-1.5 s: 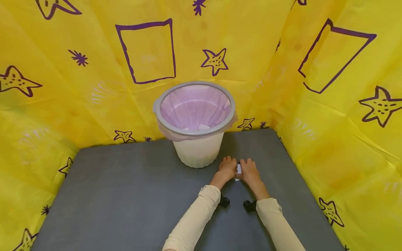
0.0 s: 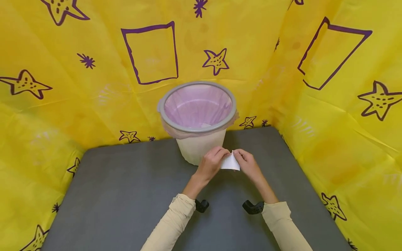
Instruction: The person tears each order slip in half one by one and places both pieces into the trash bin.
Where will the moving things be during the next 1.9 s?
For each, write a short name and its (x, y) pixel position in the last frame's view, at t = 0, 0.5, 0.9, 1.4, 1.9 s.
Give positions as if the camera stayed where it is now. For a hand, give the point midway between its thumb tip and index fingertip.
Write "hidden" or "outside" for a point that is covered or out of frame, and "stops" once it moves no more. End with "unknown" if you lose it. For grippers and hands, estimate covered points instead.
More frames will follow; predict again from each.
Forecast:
white paper order slip: (230, 162) (211, 163) (174, 165) (149, 150) hidden
small white paper piece: hidden (236, 157) (243, 154) (251, 135) hidden
left hand: (228, 155) (205, 154) (171, 157) (146, 147) unknown
right hand: (231, 155) (233, 152) (241, 151) (248, 135) unknown

